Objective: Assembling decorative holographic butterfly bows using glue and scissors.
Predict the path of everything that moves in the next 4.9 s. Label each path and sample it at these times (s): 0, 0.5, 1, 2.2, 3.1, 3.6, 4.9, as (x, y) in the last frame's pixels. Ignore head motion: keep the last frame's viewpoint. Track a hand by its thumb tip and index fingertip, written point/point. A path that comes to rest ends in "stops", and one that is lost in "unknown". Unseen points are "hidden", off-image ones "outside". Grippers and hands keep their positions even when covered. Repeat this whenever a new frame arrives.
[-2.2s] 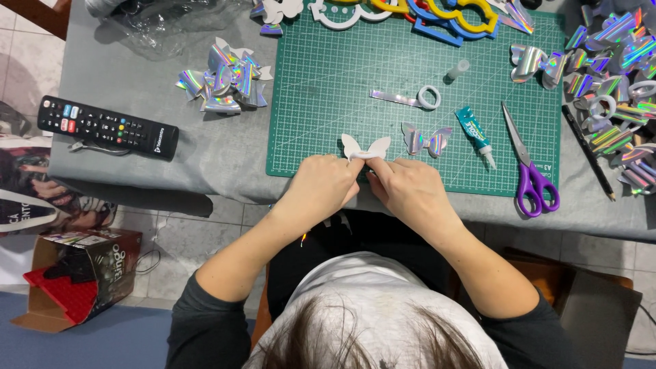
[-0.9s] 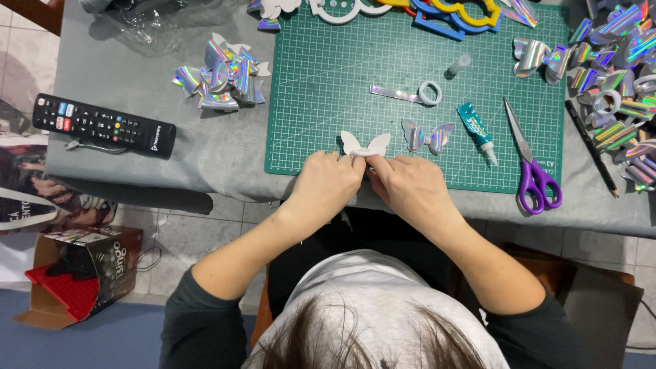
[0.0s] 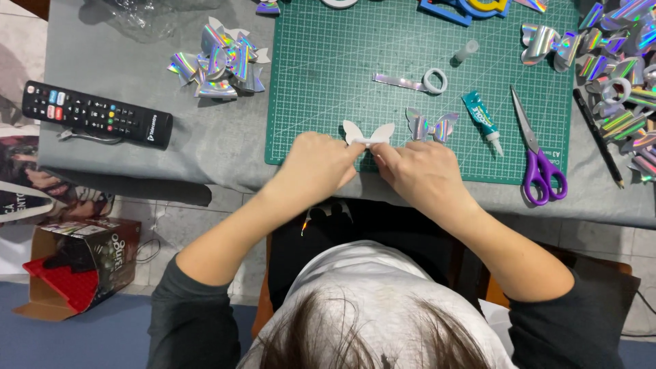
narrow holographic strip: (398, 81) (398, 81) (398, 81) (401, 143) (403, 179) (407, 184) (409, 186)
teal glue tube: (483, 121) (483, 121) (483, 121) (483, 121) (506, 122) (477, 147) (473, 154)
left hand: (353, 168)/(353, 150) (348, 166)/(363, 149) (351, 180)/(343, 172) (399, 125)/(406, 122) (401, 162)/(403, 159) (403, 166)/(407, 164) (405, 173)/(409, 167)
right hand: (379, 157)/(381, 151) (381, 157)/(379, 148) (426, 92)/(435, 89) (456, 114)/(464, 106) (495, 124)/(495, 119) (470, 151)/(466, 150) (466, 159)/(470, 151)

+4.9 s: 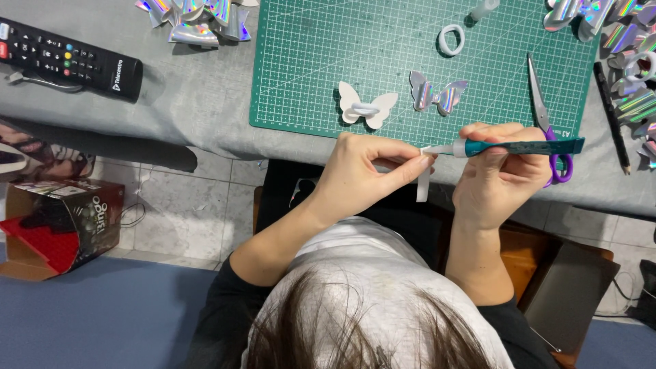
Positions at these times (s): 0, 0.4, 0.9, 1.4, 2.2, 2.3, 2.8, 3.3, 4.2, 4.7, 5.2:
butterfly bow with white hair tie: (366, 107) (366, 107) (366, 107) (366, 107) (366, 107) (366, 107) (366, 107) (366, 112) (389, 128) (394, 122) (403, 119)
narrow holographic strip: (424, 176) (424, 177) (425, 177) (425, 178) (425, 158) (427, 158) (430, 142) (414, 110) (398, 81) (463, 119) (422, 130)
teal glue tube: (507, 148) (509, 149) (512, 150) (516, 152) (503, 99) stops
left hand: (424, 162)/(427, 155) (425, 163)/(428, 156) (426, 163)/(428, 156) (427, 165)/(428, 158) (420, 160)/(431, 149) (419, 162)/(433, 151) (407, 151)/(422, 106) (355, 134)/(359, 85) (379, 138)/(386, 129) (382, 132)/(396, 121) (390, 131)/(402, 116)
right hand: (494, 151)/(497, 141) (495, 153)/(497, 143) (498, 154)/(501, 144) (501, 156)/(504, 145) (498, 101)/(526, 86) (484, 112)/(495, 112) (435, 155)/(433, 147) (412, 115)/(418, 98) (398, 108)/(403, 80) (469, 127)/(483, 116) (421, 134)/(433, 123)

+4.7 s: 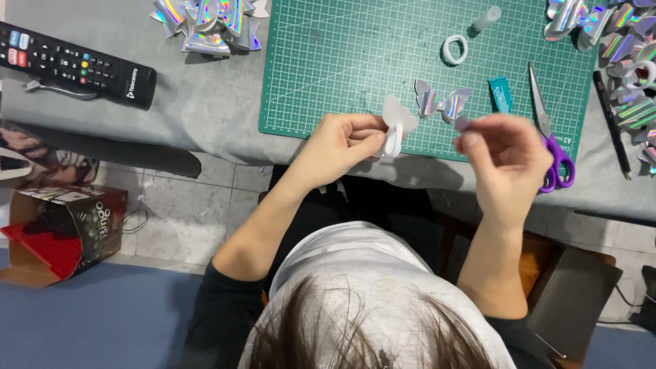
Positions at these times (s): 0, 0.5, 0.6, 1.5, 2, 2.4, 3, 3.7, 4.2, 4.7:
butterfly bow with white hair tie: (395, 128) (404, 125) (404, 126) (411, 127) (412, 127) (411, 130) (412, 131) (410, 141) (412, 151) (416, 162)
narrow holographic strip: (461, 125) (421, 135) (419, 136) (430, 138) (431, 138) (432, 137) (438, 141) (438, 142) (435, 147) (428, 134)
left hand: (382, 138)/(396, 126) (390, 136)/(401, 121) (391, 136)/(402, 121) (405, 141)/(411, 121) (403, 137)/(405, 116) (403, 135)/(407, 118) (404, 135)/(407, 123) (402, 143)/(411, 132) (403, 153)/(414, 139) (407, 168)/(414, 150)
right hand: (468, 133)/(481, 122) (421, 140)/(432, 129) (418, 140)/(431, 130) (419, 138)/(433, 129) (420, 138)/(434, 129) (421, 137)/(438, 127) (421, 140)/(442, 127) (419, 145)/(434, 129) (422, 155)/(421, 142) (418, 154)/(436, 125)

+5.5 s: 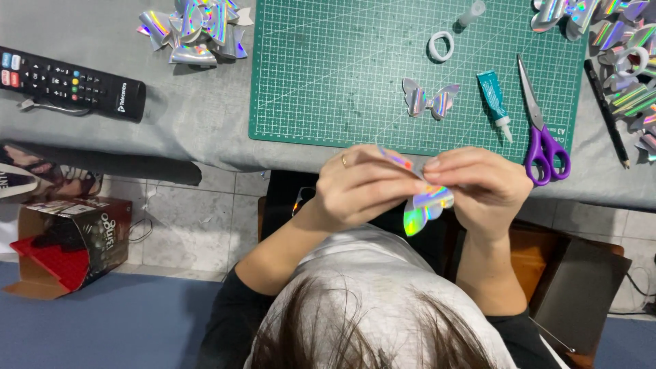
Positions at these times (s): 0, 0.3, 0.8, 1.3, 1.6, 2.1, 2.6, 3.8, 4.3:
butterfly bow with white hair tie: (418, 193) (418, 209) (417, 220) (412, 223) (413, 221) (412, 220) (413, 217) (406, 146) (401, 141)
narrow holographic strip: (421, 176) (425, 195) (406, 208) (393, 221) (383, 221) (407, 211) (413, 207) (369, 151) (367, 146)
left hand: (413, 194)/(420, 182) (411, 209)/(421, 200) (406, 213)/(419, 219) (401, 206)/(369, 217) (400, 191)/(396, 198) (405, 206)/(416, 224) (402, 205)/(413, 201) (397, 151)/(395, 136) (393, 147)/(390, 137)
right hand: (428, 180)/(436, 170) (424, 196)/(438, 189) (432, 204)/(432, 202) (437, 213)/(428, 210) (431, 213)/(427, 209) (427, 206)/(427, 205) (420, 202)/(427, 199) (415, 149)/(431, 120) (406, 144)/(432, 119)

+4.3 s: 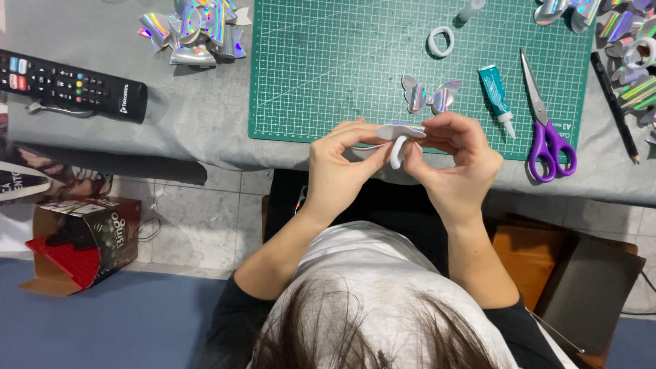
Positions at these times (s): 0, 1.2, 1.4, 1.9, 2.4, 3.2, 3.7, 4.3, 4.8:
butterfly bow with white hair tie: (401, 141) (419, 125) (427, 127) (427, 128) (417, 134) (405, 147) (396, 156) (395, 158) (400, 153)
narrow holographic strip: (367, 147) hidden hidden hidden hidden (395, 129) hidden hidden hidden
left hand: (393, 147)/(389, 137) (415, 179)/(410, 125) (426, 188)/(412, 129) (422, 191)/(412, 132) (400, 138)/(403, 120) (389, 146)/(393, 136) (387, 161)/(394, 148) (396, 158)/(402, 144) (399, 161)/(400, 149)
right hand: (406, 144)/(432, 119) (422, 134)/(447, 114) (415, 144)/(445, 105) (417, 140)/(440, 107) (416, 142)/(434, 112) (415, 140)/(449, 116) (404, 151)/(436, 129) (407, 154)/(431, 130) (400, 151)/(394, 126)

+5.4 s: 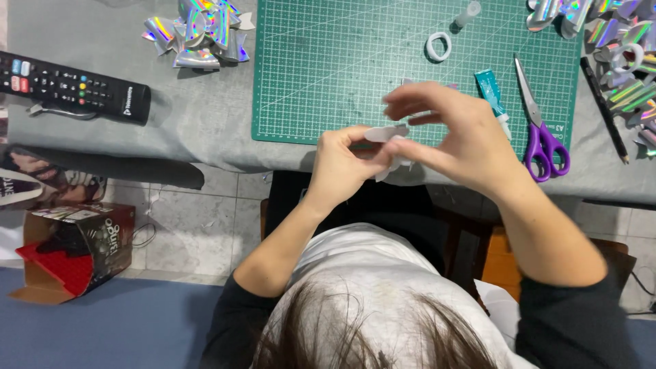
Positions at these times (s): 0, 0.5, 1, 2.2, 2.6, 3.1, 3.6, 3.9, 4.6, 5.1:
butterfly bow with white hair tie: (390, 148) (394, 145) (396, 145) (397, 156) (399, 154) (402, 145) (405, 144) (409, 144) stops
narrow holographic strip: hidden hidden hidden (427, 162) (431, 159) (428, 146) (433, 136) (440, 139) (441, 145) (441, 138)
purple-handled scissors: (538, 126) (538, 126) (538, 126) (538, 126) (550, 133) (437, 215) (443, 216) (440, 201) (415, 183) (414, 177)
left hand: (393, 150)/(393, 137) (396, 145)/(397, 134) (395, 149)/(399, 138) (396, 159)/(400, 146) (399, 158)/(402, 145) (402, 148)/(404, 135) (407, 147)/(409, 135) (408, 147)/(415, 135) (406, 149)/(411, 145) (406, 144)/(405, 146)
right hand: (386, 145)/(389, 105) (411, 136)/(434, 108) (410, 141)/(425, 113) (536, 144)/(569, 131) (545, 175)/(565, 141) (411, 250)/(445, 223) (418, 254)/(451, 225) (417, 235)/(451, 212) (397, 225)/(411, 196) (392, 219)/(414, 203)

